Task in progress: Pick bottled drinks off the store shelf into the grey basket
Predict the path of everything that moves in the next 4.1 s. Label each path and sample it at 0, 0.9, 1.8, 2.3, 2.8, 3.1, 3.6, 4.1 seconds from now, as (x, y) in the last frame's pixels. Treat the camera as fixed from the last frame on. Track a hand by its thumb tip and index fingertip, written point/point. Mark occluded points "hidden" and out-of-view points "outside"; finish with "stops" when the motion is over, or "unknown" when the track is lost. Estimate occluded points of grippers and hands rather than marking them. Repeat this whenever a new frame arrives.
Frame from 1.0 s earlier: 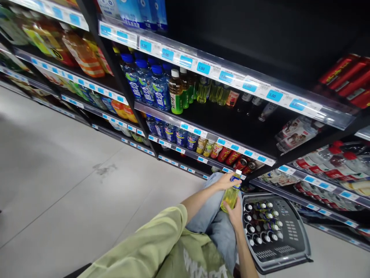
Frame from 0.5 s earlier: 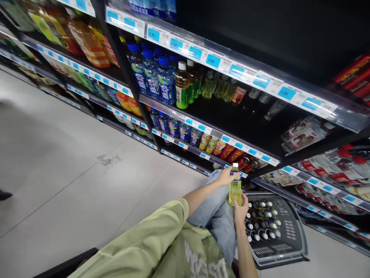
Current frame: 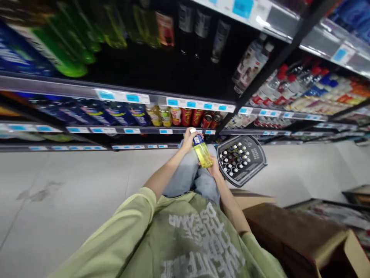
yellow drink bottle with blue label and white cap: (201, 149) (202, 148) (202, 150) (202, 151) (206, 152) (207, 154) (209, 159) (213, 161)
left hand: (199, 132)/(195, 130) (199, 131)/(195, 129) (200, 132)/(196, 130) (202, 134)/(199, 131) (210, 155)/(206, 143) (211, 159)/(207, 143) (212, 167)/(212, 148) (212, 157)/(214, 154)
right hand: (208, 155)/(204, 155) (201, 160)/(211, 152) (207, 157)/(207, 154) (198, 162)/(203, 154) (202, 161)/(205, 154) (211, 156)/(209, 155) (216, 149)/(217, 150) (222, 151)/(225, 154)

